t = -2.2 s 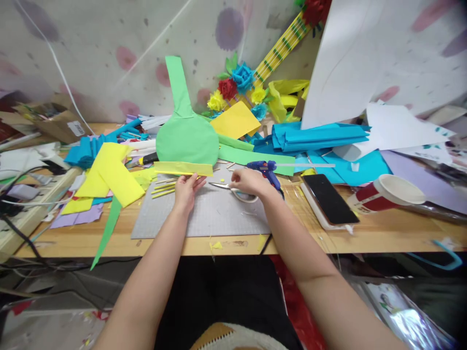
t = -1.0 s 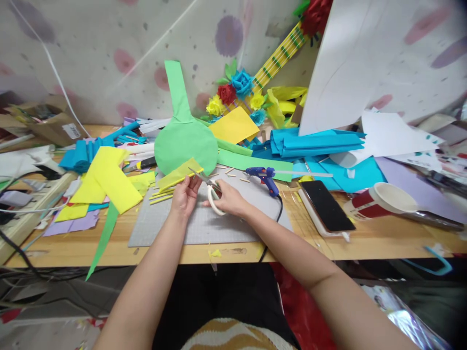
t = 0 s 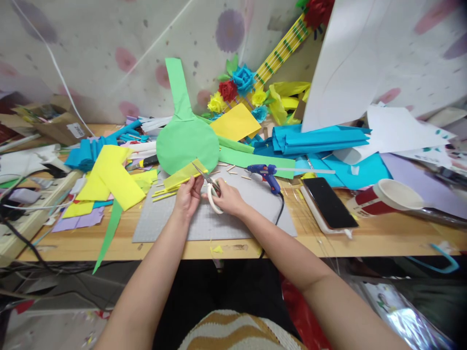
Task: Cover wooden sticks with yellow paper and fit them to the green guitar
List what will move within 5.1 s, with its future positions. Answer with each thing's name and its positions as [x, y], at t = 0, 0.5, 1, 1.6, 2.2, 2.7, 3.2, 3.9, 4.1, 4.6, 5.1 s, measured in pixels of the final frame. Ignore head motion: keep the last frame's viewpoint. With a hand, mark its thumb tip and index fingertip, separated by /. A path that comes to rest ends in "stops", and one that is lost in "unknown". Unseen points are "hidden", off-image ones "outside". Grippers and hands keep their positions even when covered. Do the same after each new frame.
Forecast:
white-handled scissors: [210, 185] [220, 185] [215, 187] [212, 186] [212, 187] [223, 188] [233, 189] stops
left hand: [193, 177]/[195, 172] [191, 177]/[192, 173] [194, 178]/[195, 175] [193, 179]/[195, 174] [194, 179]/[194, 173] [192, 176]/[191, 174] [203, 180]/[196, 177] [207, 183]/[198, 178] stops
right hand: [207, 195]/[214, 190] [215, 192]/[221, 191] [211, 197]/[218, 191] [209, 197]/[217, 191] [208, 196]/[217, 191] [221, 197]/[227, 192] [230, 197]/[236, 194] stops

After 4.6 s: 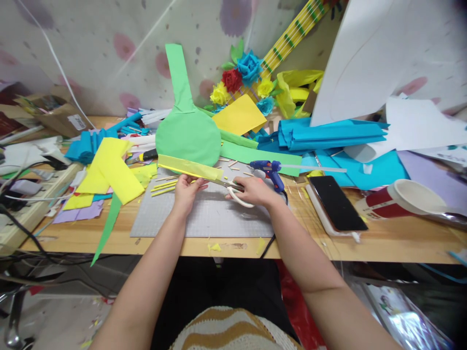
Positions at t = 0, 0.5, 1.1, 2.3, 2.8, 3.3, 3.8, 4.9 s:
white-handled scissors: [231, 187] [231, 187] [233, 187] [229, 188] [230, 189] [229, 189] [222, 187] [222, 187]
yellow paper-wrapped stick: [188, 173] [189, 173] [189, 175] [194, 179] stops
left hand: [206, 178]/[197, 173] [206, 179]/[198, 174] [206, 180]/[197, 174] [211, 184]/[202, 173] [212, 184]/[202, 174] stops
right hand: [229, 195]/[236, 191] [230, 195]/[239, 192] [233, 196]/[242, 193] [227, 196]/[234, 191] [226, 195]/[235, 192] [225, 197]/[233, 190] [221, 191]/[225, 186] [218, 194]/[227, 187]

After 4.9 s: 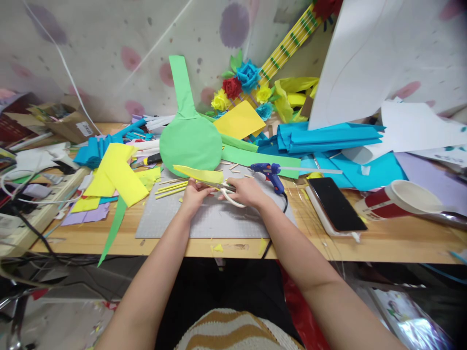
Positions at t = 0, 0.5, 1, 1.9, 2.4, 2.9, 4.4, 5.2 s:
white-handled scissors: [224, 190] [225, 189] [226, 189] [215, 185] [214, 184] [209, 182] [234, 179] [237, 182]
thin yellow paper strip: [200, 174] [198, 176] [200, 174] [196, 175] [194, 173] [192, 170] [224, 162] [234, 168]
left hand: [217, 188]/[206, 180] [218, 188]/[210, 181] [219, 189]/[212, 180] [218, 189]/[214, 180] [220, 190]/[217, 183] [219, 190]/[212, 180] [201, 183]/[203, 190] [205, 188]/[206, 195]
right hand: [220, 196]/[229, 189] [222, 195]/[231, 189] [223, 196]/[231, 190] [212, 193]/[222, 185] [214, 194]/[224, 185] [209, 192]/[216, 181] [227, 184]/[230, 186] [229, 188]/[236, 185]

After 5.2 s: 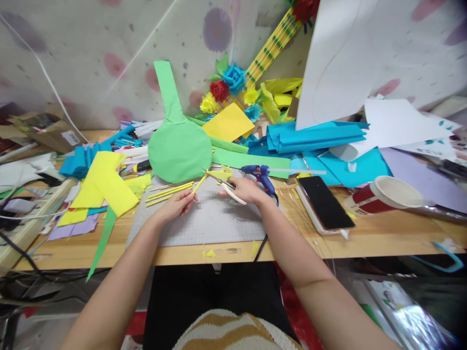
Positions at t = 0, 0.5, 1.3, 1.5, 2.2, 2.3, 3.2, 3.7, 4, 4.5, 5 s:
white-handled scissors: [226, 187] [225, 186] [225, 185] [222, 189] [212, 204] stops
blue hot glue gun: [260, 174] [260, 174] [260, 174] [260, 174] [260, 174] [257, 174] [237, 176] [227, 184] stops
yellow paper-wrapped stick: [197, 188] [196, 190] [190, 193] [183, 186] [182, 186] stops
thin yellow paper strip: [220, 174] [221, 173] [209, 180] [222, 178] [217, 185] [201, 191] [201, 191] [201, 191] [201, 191] [201, 191] hidden
left hand: [195, 194]/[196, 201] [195, 196]/[196, 202] [192, 194]/[195, 197] [187, 189]/[188, 187] [187, 188]/[184, 186] stops
right hand: [219, 192]/[227, 189] [220, 193]/[228, 190] [222, 190]/[230, 189] [225, 191]/[228, 189] [238, 182]/[240, 187] [252, 183]/[258, 195] [234, 183]/[237, 189] [222, 192]/[226, 191] stops

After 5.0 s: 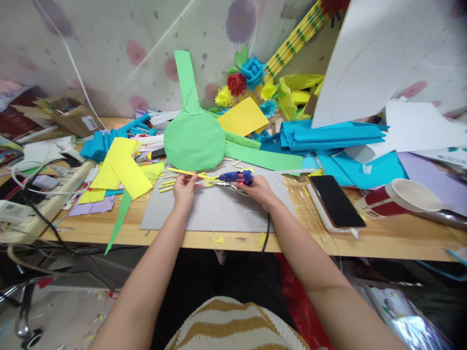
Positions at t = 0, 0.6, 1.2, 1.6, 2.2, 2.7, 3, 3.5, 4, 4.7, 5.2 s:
yellow paper-wrapped stick: [193, 174] [194, 175] [195, 175] [197, 174] [198, 175] [199, 176] [199, 176] [200, 175] [203, 177] [206, 179] [209, 181]
left hand: [198, 175]/[194, 173] [199, 175]/[196, 174] [201, 176]/[198, 174] [202, 177]/[199, 175] [204, 177]/[201, 174] [205, 178]/[202, 175] [205, 178]/[203, 175] [206, 179]/[205, 175] [208, 180]/[207, 174] [210, 181]/[209, 175] [212, 184]/[213, 179]

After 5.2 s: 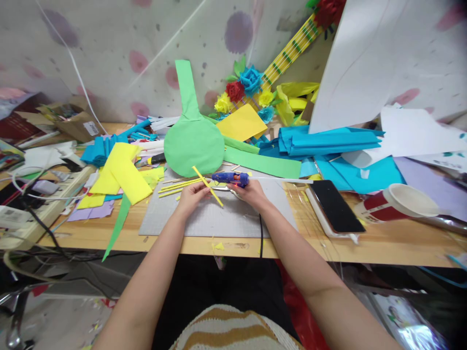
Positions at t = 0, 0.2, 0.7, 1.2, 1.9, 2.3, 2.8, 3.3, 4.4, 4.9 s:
blue hot glue gun: [234, 179] [246, 171] [273, 167] [269, 171] stops
yellow paper-wrapped stick: [208, 186] [203, 182] [196, 179] [189, 179] [192, 179] [193, 178] [195, 180] [188, 179] stops
left hand: [211, 189]/[212, 183] [207, 185]/[207, 179] [200, 182]/[199, 179] [195, 180]/[193, 178] [197, 179]/[194, 179] [195, 178]/[190, 176] [199, 177]/[202, 181] [192, 175]/[194, 181] stops
right hand: [228, 186]/[232, 187] [238, 176]/[240, 177] [265, 169]/[267, 171] [265, 184]/[279, 180] [205, 186]/[207, 178] [208, 183]/[209, 179] [206, 186]/[209, 183] [202, 193]/[204, 196] [200, 193]/[203, 185] [218, 171]/[224, 182]

